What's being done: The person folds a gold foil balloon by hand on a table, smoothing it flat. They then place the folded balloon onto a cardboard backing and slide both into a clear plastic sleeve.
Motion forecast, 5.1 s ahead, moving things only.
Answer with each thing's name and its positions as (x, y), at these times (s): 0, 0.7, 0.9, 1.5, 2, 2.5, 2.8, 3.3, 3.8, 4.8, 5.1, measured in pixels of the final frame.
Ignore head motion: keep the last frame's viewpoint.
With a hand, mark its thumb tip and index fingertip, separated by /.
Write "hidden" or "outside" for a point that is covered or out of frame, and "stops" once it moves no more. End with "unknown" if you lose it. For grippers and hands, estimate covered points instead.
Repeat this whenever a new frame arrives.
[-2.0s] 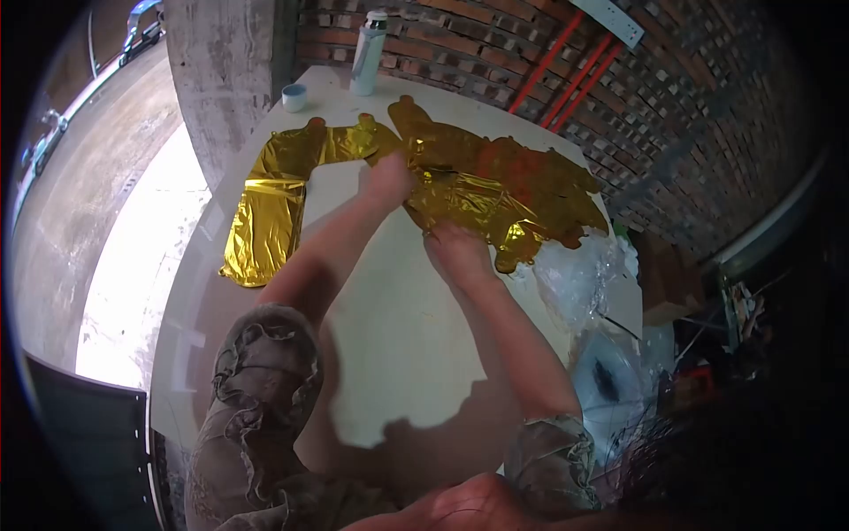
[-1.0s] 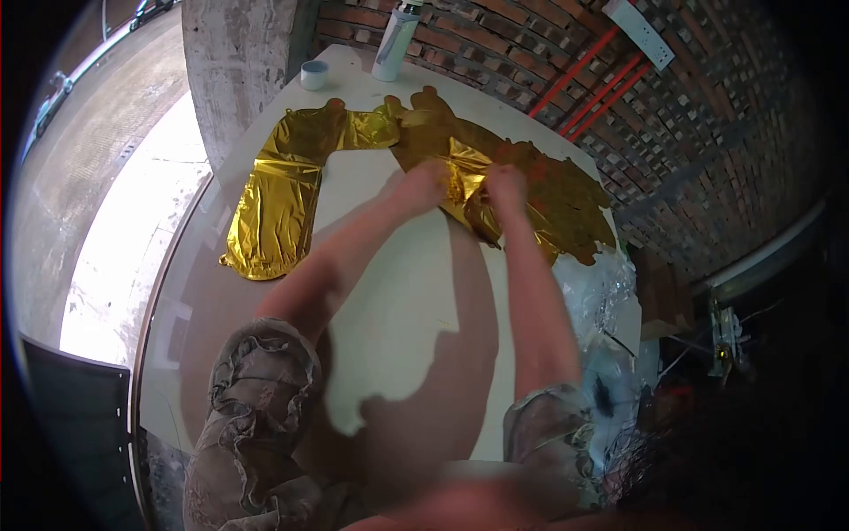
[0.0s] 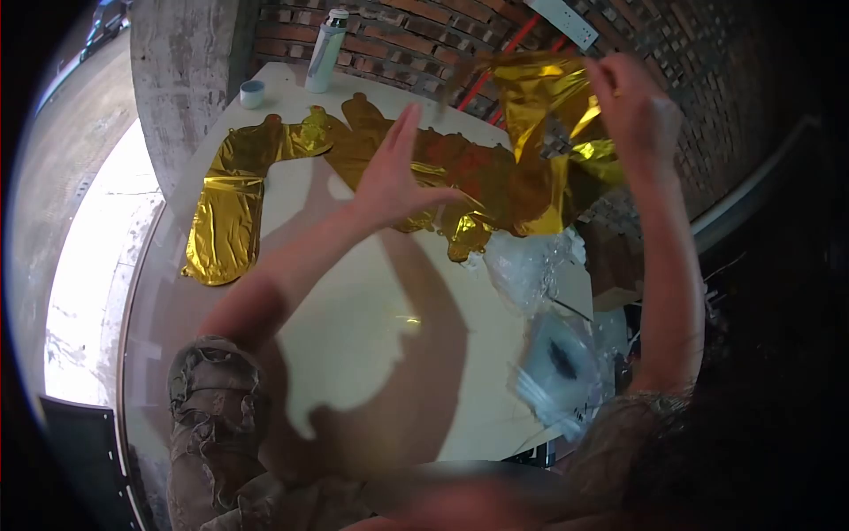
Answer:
gold foil letter A balloon: (550, 139) (396, 362) (390, 359) (320, 331) stops
gold foil looped letter balloon: (484, 206) (484, 206) (484, 206) (484, 206) (471, 212) (474, 212) (493, 188) (651, 175) (568, 339) (477, 372) (407, 342)
left hand: (453, 193)/(416, 109) (297, 331)/(313, 311) (345, 367)/(359, 325) (330, 374)/(344, 327) (453, 238)/(431, 228) (450, 227)/(449, 210) (466, 241)/(469, 227) (470, 244)/(468, 222) (561, 325)/(551, 312) (425, 409)/(424, 350) (338, 396)/(345, 354)
right hand: (586, 67)/(602, 71) (443, 369)/(448, 335) (424, 380)/(435, 341) (462, 250)/(466, 248) (469, 235)/(480, 227) (478, 210)/(483, 208) (531, 179)/(537, 172) (698, 176)/(707, 178) (527, 401)/(537, 391) (517, 288)/(519, 291) (419, 233)/(430, 231)

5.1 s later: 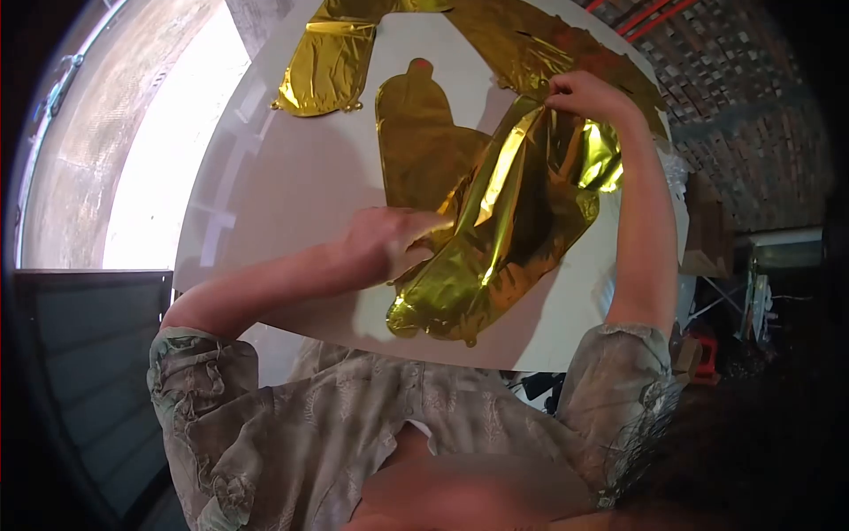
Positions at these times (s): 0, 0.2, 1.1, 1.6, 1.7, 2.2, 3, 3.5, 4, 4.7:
gold foil looped letter balloon: (511, 212) (506, 207) (501, 192) (505, 127) stops
gold foil letter L balloon: (338, 33) (338, 33) (338, 33) (338, 33) (338, 33) (341, 38) (345, 48) (347, 43) (350, 44) (356, 49)
left hand: (424, 252)/(445, 205) (420, 262)/(441, 235) (414, 254)/(430, 233) (293, 118)/(304, 88) (294, 125)/(306, 103) (296, 112)/(297, 100) (307, 74)/(309, 80) (309, 103)/(309, 87) (318, 101)/(314, 94) (311, 95)/(316, 70)
right hand: (547, 102)/(558, 103) (534, 93)/(536, 77) (452, 325)/(445, 281) (446, 301)/(435, 262) (401, 251)/(385, 220) (333, 110)/(340, 103) (347, 74)/(340, 74) (354, 77)/(342, 74) (333, 92)/(338, 85) (343, 71)/(350, 81)

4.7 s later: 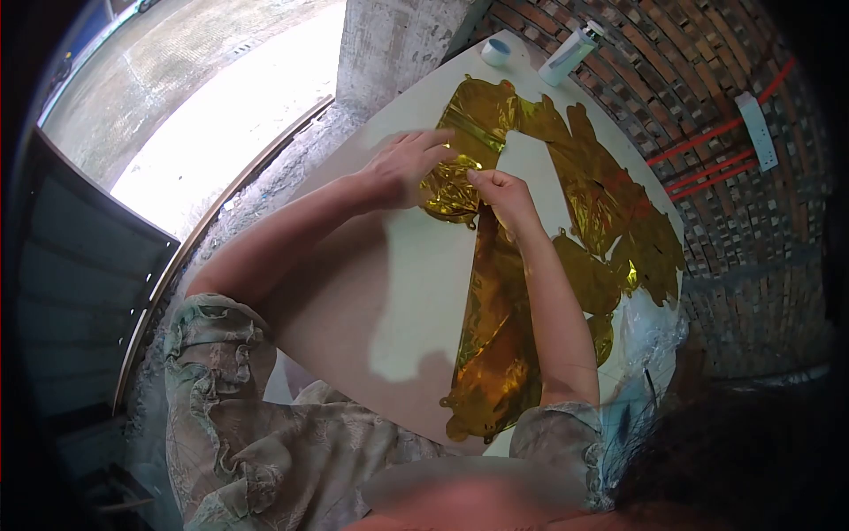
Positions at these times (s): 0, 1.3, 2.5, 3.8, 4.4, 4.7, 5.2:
gold foil letter L balloon: (467, 146) (727, 177) (626, 378) (552, 332) (545, 333) (543, 333) (539, 328)
left hand: (436, 183)/(449, 163) (573, 178)/(549, 200) (576, 301)/(513, 333) (563, 251)/(567, 233) (564, 261)/(567, 242) (567, 251)/(561, 237) (560, 244)/(553, 239)
right hand: (467, 174)/(466, 183) (806, 191)/(810, 176) (694, 371)/(702, 368) (492, 420)/(497, 400) (456, 418)/(477, 383) (470, 406)/(478, 376) (465, 405)/(471, 377)

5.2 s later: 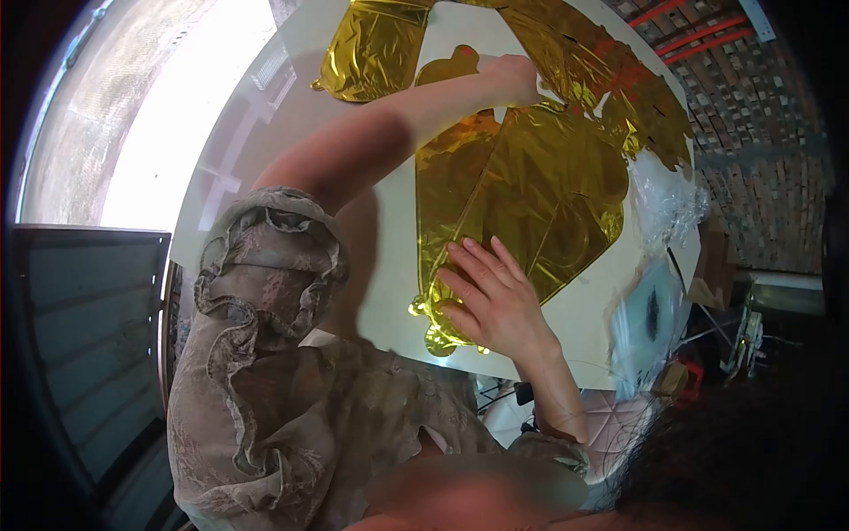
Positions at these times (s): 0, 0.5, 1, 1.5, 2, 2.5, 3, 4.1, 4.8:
gold foil letter L balloon: (520, 199) (544, 181) (544, 181) (515, 229) (517, 217) stops
left hand: (533, 102)/(524, 99) (471, 83)/(457, 69) (446, 163)/(453, 120) (493, 181)/(507, 143) stops
right hand: (445, 308)/(444, 273) (481, 246)/(486, 202) (534, 142)/(537, 114) (546, 124)/(544, 98) (512, 254)/(513, 214) (492, 301)/(495, 270) (482, 290)/(488, 258) (465, 308)/(479, 257) (439, 349)/(446, 301)

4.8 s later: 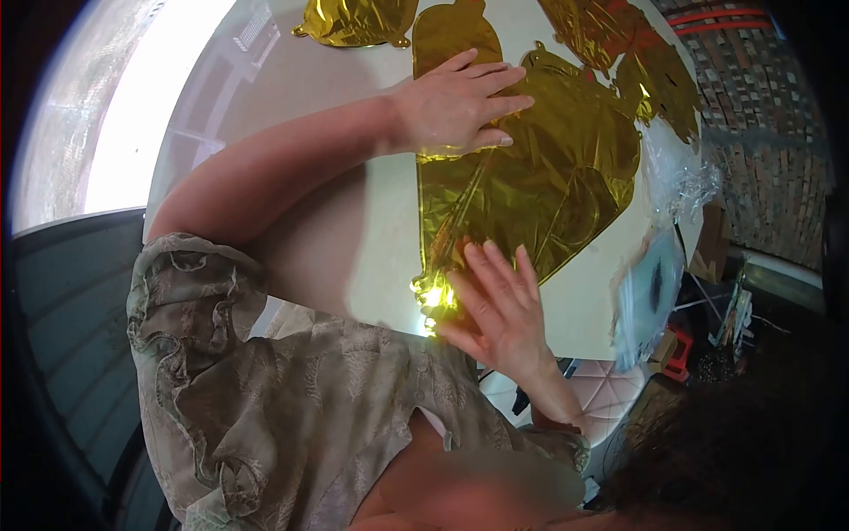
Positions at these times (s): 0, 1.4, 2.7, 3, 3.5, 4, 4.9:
gold foil letter L balloon: (528, 179) (528, 179) (536, 194) (536, 194) (545, 192) (594, 206) (594, 206)
left hand: (503, 138)/(529, 98) (400, 306)/(425, 290) (385, 302)/(421, 289) (388, 303)/(421, 289) (406, 310)/(434, 287) (436, 279)/(482, 242) (436, 282)/(482, 245)
right hand: (443, 325)/(452, 273) (475, 340)/(483, 315) (480, 320)/(485, 316) (480, 316)/(485, 314) (477, 317)/(481, 312) (473, 326)/(493, 303) (545, 181)/(568, 146)

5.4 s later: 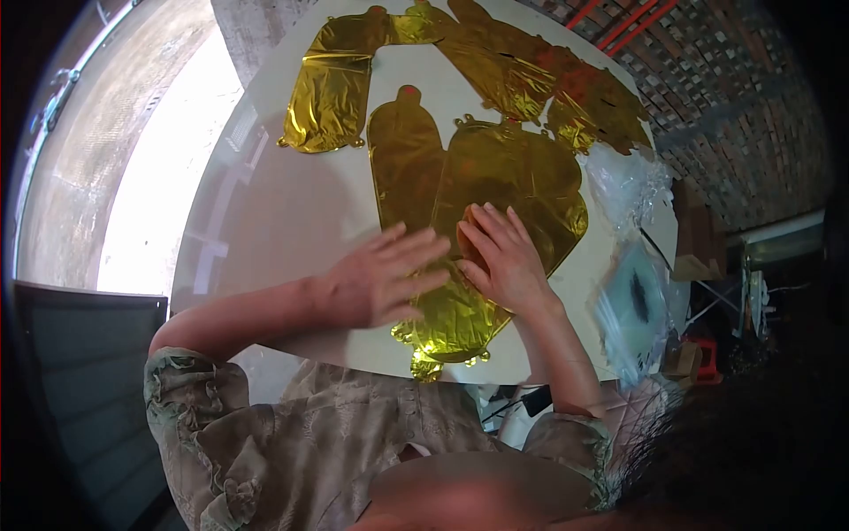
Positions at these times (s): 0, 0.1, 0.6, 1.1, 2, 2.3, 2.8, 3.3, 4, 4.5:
gold foil letter A balloon: (409, 192) (409, 192) (415, 195) (414, 192) (449, 230) (460, 217) (464, 221) (467, 223) (491, 221) (491, 221)
left hand: (413, 312)/(441, 272) (403, 271)/(419, 227) (389, 144)/(369, 127) (376, 133)/(376, 128) (482, 171)/(472, 121) (434, 190)/(457, 146) (432, 246)/(453, 208) (427, 256)/(454, 220) (449, 243)/(469, 205) (472, 232)/(488, 192)
right hand: (464, 263)/(467, 221) (464, 263)/(468, 222) (466, 263)/(470, 225) (470, 261)/(472, 224) (466, 261)/(472, 224) (466, 261)/(475, 229) (461, 260)/(473, 230) (439, 319)/(447, 278) (409, 351)/(406, 309) (407, 352)/(406, 310)

